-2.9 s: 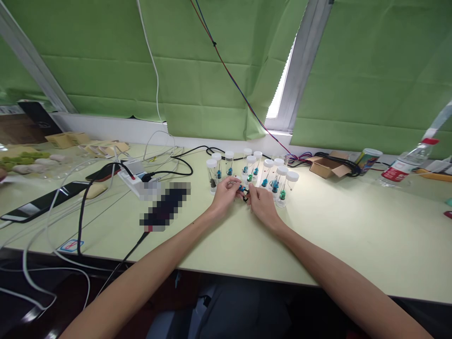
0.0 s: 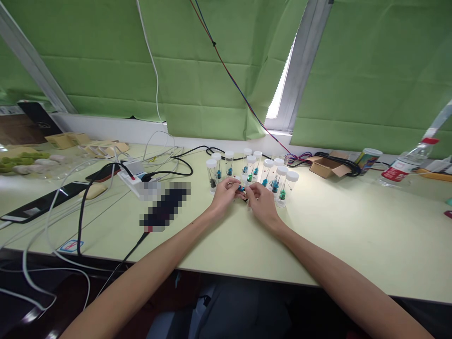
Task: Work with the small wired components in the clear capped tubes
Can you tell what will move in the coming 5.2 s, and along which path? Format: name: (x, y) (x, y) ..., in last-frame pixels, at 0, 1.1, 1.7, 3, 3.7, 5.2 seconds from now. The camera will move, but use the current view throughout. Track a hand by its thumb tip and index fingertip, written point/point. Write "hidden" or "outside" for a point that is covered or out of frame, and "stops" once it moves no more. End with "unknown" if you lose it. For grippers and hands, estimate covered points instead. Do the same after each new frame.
right hand: (246, 187)/(247, 193) (246, 188)/(247, 189) (246, 187)/(247, 196) (248, 185)/(248, 203) (244, 190)/(246, 188) (241, 191)/(243, 195)

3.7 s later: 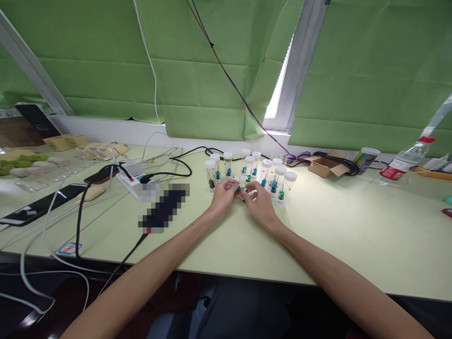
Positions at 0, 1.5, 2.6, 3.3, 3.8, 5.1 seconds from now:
right hand: (243, 190)/(245, 189) (240, 191)/(242, 195) (243, 189)/(245, 190) (245, 187)/(247, 193) (243, 188)/(245, 194) (243, 188)/(245, 201)

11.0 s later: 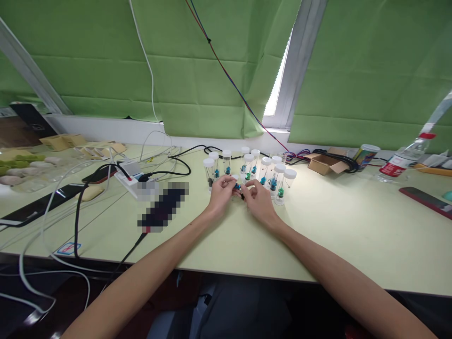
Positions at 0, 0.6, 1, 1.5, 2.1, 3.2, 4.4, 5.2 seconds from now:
right hand: (243, 186)/(245, 191) (245, 184)/(246, 199) (243, 186)/(244, 194) (243, 186)/(245, 198) (240, 188)/(244, 195) (241, 188)/(245, 198) (243, 185)/(245, 201) (241, 186)/(246, 203)

